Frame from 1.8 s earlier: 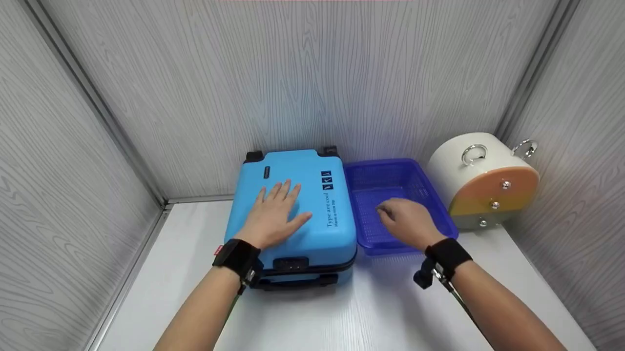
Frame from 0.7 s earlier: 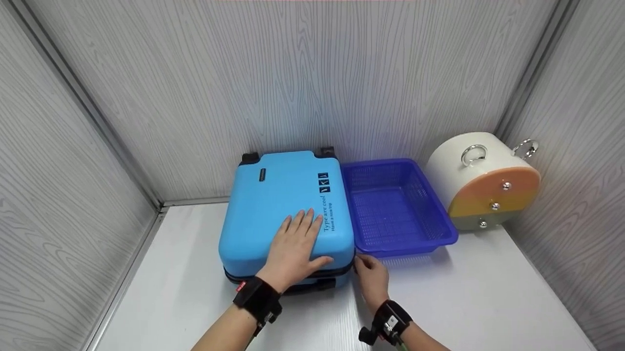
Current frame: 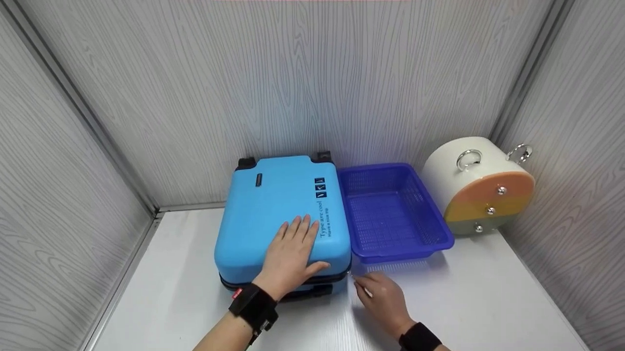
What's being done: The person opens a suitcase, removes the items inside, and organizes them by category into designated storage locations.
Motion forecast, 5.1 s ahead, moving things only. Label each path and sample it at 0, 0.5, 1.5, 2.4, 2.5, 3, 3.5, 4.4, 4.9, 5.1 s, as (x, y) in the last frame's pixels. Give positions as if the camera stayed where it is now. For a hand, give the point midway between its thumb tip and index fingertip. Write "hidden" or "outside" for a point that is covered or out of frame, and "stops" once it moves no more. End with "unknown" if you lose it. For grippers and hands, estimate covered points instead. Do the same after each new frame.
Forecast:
right hand: (351, 274) (321, 288) (347, 245) (315, 245) unknown

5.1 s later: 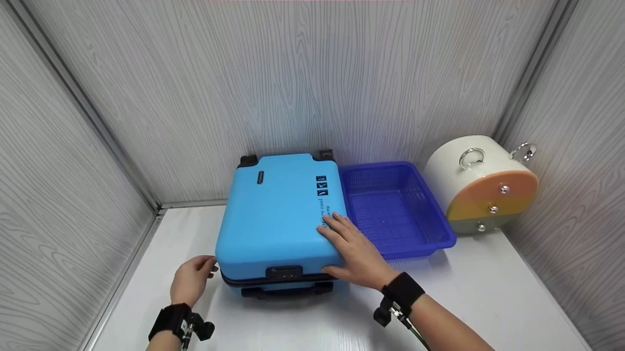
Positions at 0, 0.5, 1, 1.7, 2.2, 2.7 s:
small blue hard-shell suitcase: (284, 222) (284, 222) (284, 221) (286, 220) (282, 228) (274, 235)
left hand: (213, 254) (214, 243) (211, 232) (256, 244) (258, 257) (263, 269)

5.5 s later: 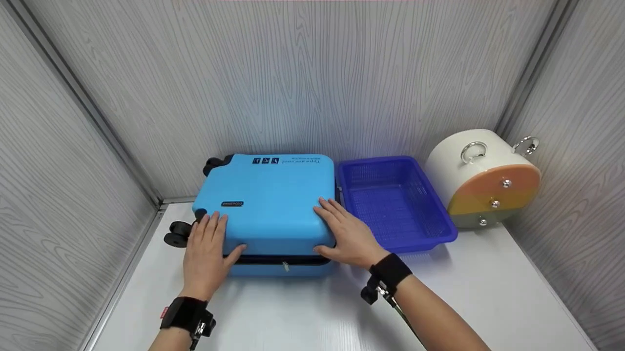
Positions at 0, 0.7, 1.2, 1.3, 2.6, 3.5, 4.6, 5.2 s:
left hand: (231, 226) (261, 249) (298, 262) (301, 261) (249, 266) (196, 266) (189, 250) (154, 229)

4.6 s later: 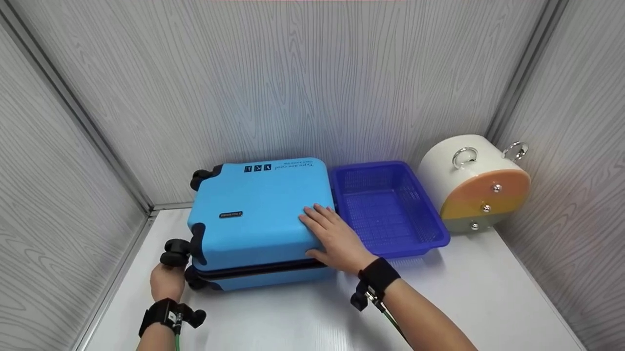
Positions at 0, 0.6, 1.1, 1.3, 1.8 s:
left hand: (179, 257) (143, 237) (233, 230) (235, 232) (240, 236)

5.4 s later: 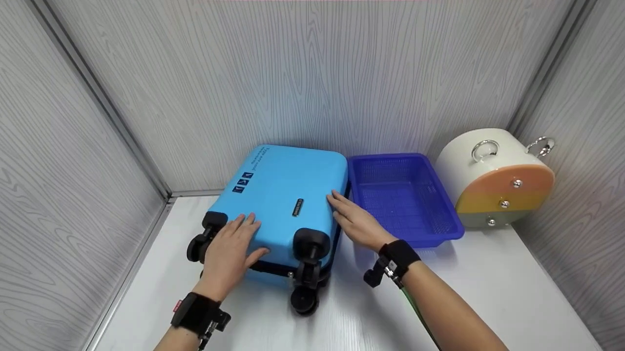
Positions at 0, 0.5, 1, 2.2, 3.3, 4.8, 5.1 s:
left hand: (260, 231) (289, 223) (307, 251) (311, 264) (245, 266) (224, 228) (212, 206)
right hand: (327, 198) (318, 206) (315, 210) (311, 215) unknown

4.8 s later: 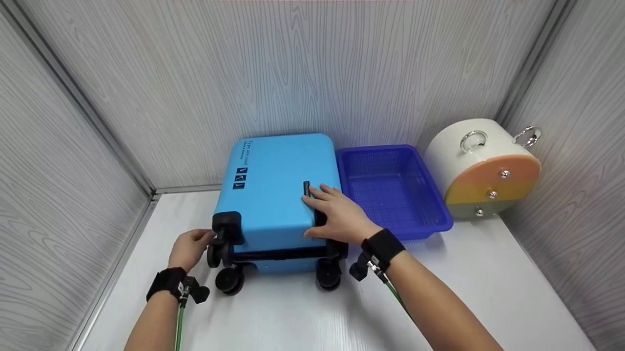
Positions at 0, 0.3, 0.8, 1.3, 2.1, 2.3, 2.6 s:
left hand: (210, 225) (197, 203) (252, 213) (252, 214) (259, 223) (257, 225) (240, 218)
right hand: (300, 210) (300, 211) (302, 205) (335, 195) (326, 181) (325, 174) (321, 173)

